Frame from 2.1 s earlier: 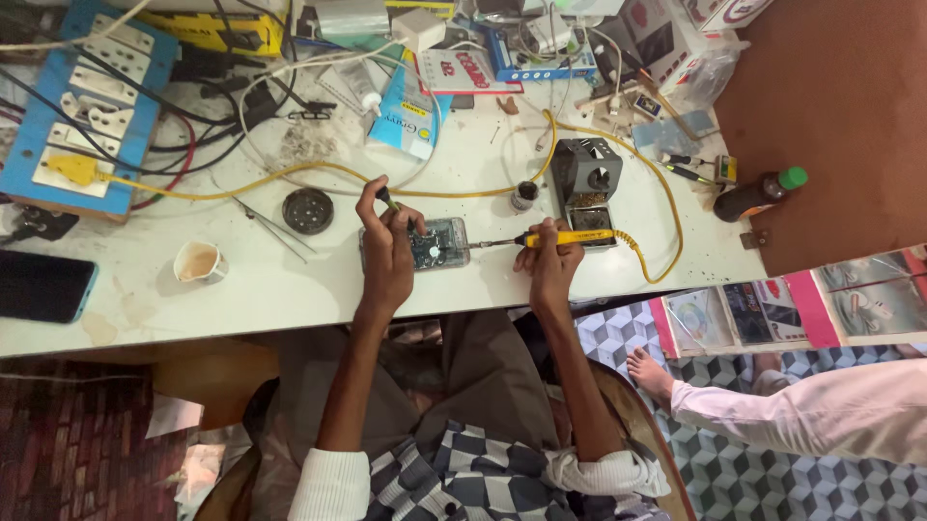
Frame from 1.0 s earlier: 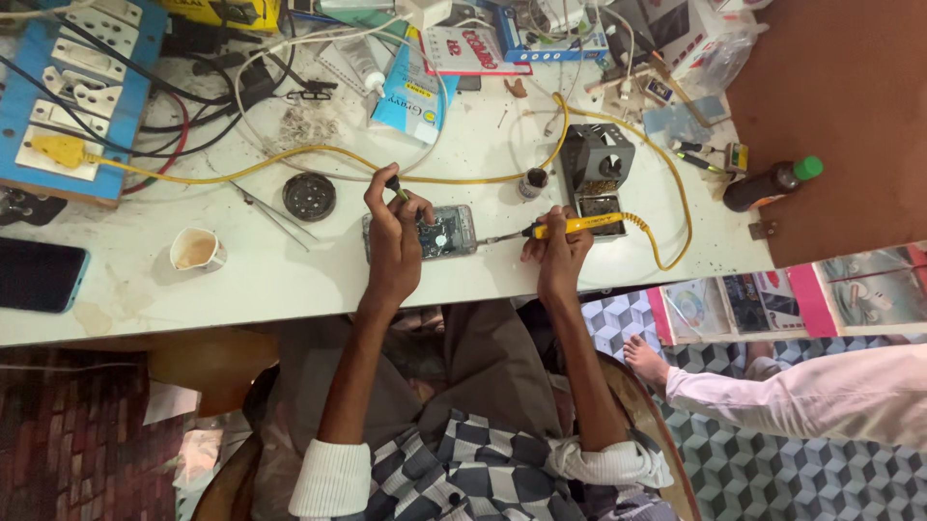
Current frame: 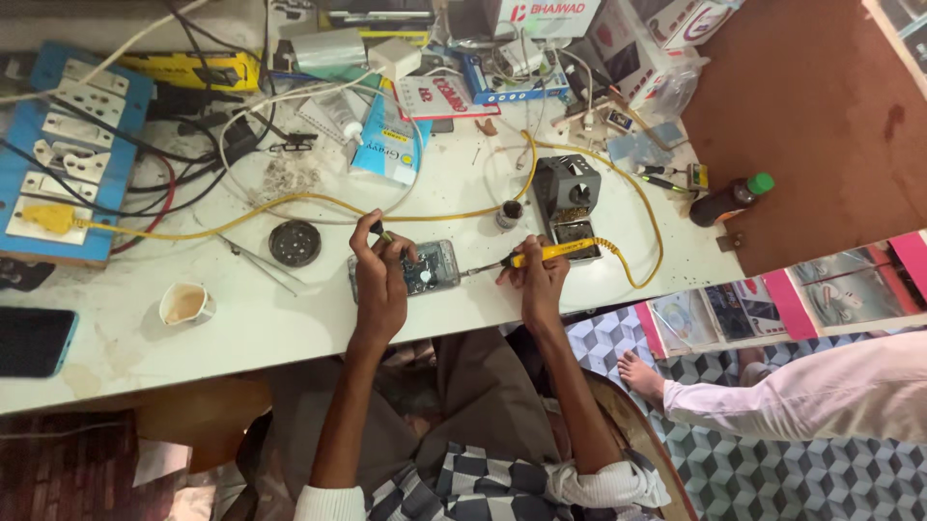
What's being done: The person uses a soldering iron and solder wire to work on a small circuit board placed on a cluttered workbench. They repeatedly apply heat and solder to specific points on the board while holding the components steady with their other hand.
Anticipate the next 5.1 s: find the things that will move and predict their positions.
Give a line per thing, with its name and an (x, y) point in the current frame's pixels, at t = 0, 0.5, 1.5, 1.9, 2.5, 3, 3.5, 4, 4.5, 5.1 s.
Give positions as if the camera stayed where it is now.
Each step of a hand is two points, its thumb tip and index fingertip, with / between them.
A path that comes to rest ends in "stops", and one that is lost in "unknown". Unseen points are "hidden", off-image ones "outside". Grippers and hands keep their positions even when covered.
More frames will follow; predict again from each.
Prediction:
yellow soldering iron: (546, 253) (550, 257) (550, 257) (551, 256) (550, 256) (549, 255) (545, 255) (546, 255) (547, 254) (564, 266)
right hand: (533, 236)/(517, 253) (538, 239)/(521, 254) (536, 240)/(520, 256) (540, 241)/(522, 257) (537, 240)/(522, 255) (538, 237)/(521, 255) (532, 240)/(517, 257) (534, 238)/(518, 254) (536, 241)/(517, 256) (564, 258)/(545, 255)

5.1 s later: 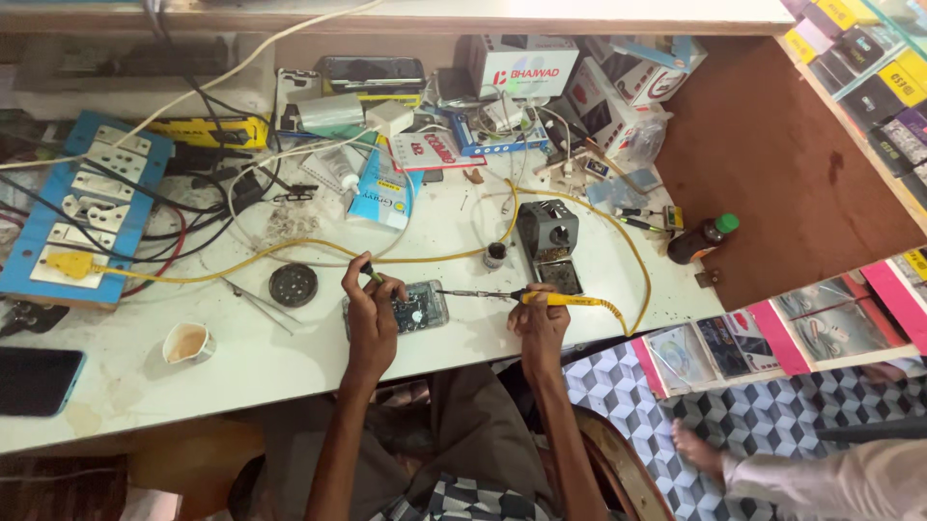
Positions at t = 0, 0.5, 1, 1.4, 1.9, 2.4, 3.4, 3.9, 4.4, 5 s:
right hand: (545, 290)/(528, 289) (548, 282)/(532, 300) (526, 283)/(512, 297) (516, 283)/(505, 299) (519, 284)/(508, 296) stops

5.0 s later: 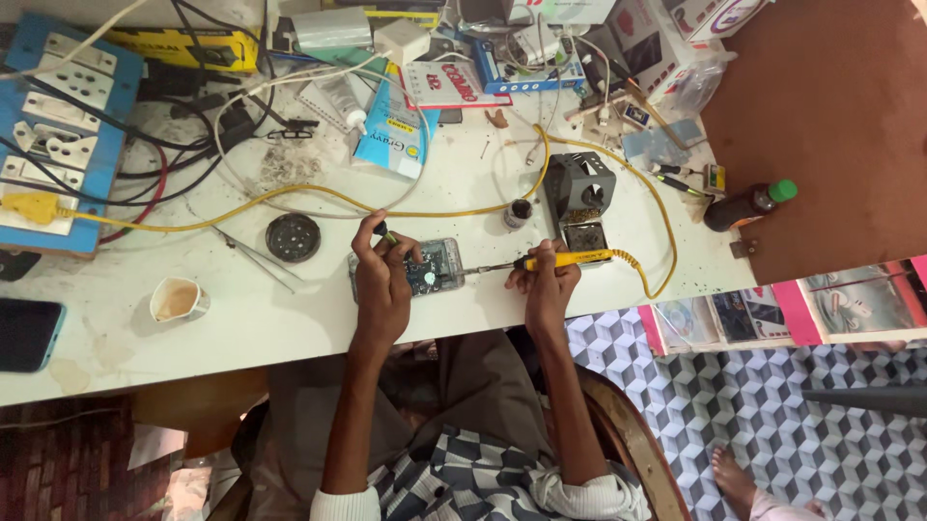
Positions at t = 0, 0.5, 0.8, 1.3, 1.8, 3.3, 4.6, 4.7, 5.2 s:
green and black precision screwdriver: (391, 240) (393, 238) (393, 238) (390, 238) (390, 236) (393, 267) (388, 239) stops
left hand: (398, 242)/(382, 213) (400, 241)/(382, 212) (401, 243)/(385, 214) (400, 240)/(380, 211) (400, 241)/(380, 211) (410, 273)/(382, 239) (396, 243)/(372, 205) stops

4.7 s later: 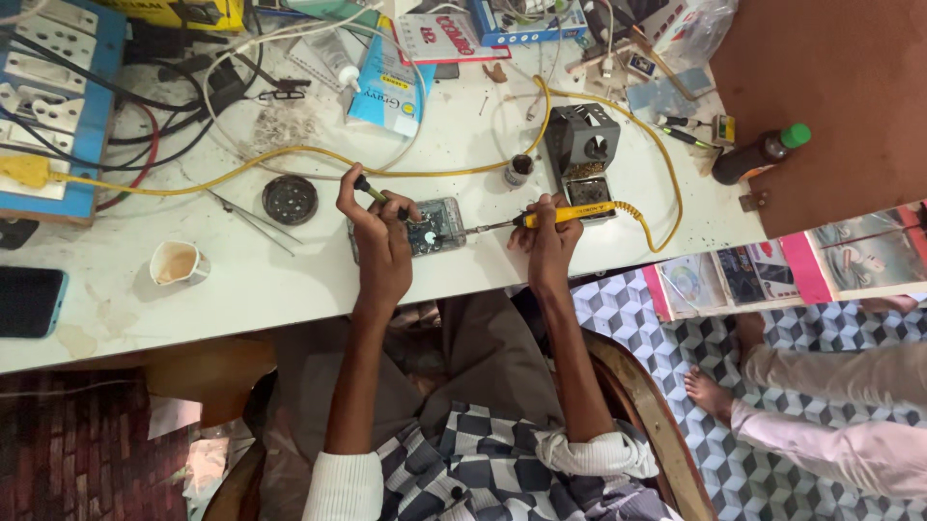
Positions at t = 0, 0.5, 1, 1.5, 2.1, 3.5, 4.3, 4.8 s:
green and black precision screwdriver: (381, 200) (380, 196) (377, 194) (379, 194) (447, 432) (441, 314) (382, 192) (378, 197)
left hand: (390, 200)/(365, 165) (390, 200)/(365, 167) (393, 195)/(363, 164) (389, 202)/(363, 166) (469, 408)/(470, 363) (470, 319)/(409, 297) (391, 202)/(361, 164) (387, 212)/(354, 171)

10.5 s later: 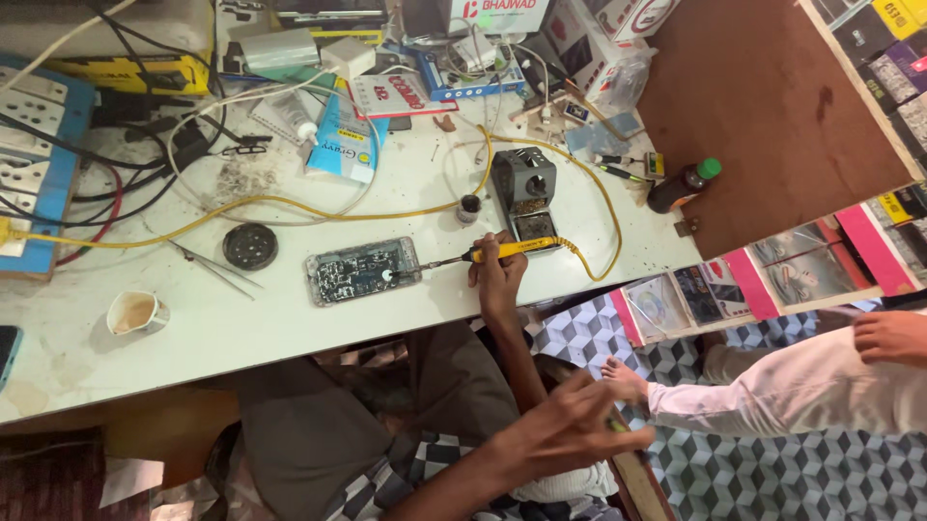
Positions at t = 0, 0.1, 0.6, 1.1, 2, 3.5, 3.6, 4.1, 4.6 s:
green and black precision screwdriver: (616, 426) (621, 424) (648, 416) (670, 418) hidden (308, 351) (278, 294) (302, 225) (320, 240)
left hand: (625, 428)/(646, 434) (655, 424)/(668, 427) (651, 383)/(713, 386) (676, 379)/(699, 374) outside (348, 317)/(297, 264) (309, 282)/(274, 239) (308, 234)/(306, 219) (323, 239)/(325, 233)

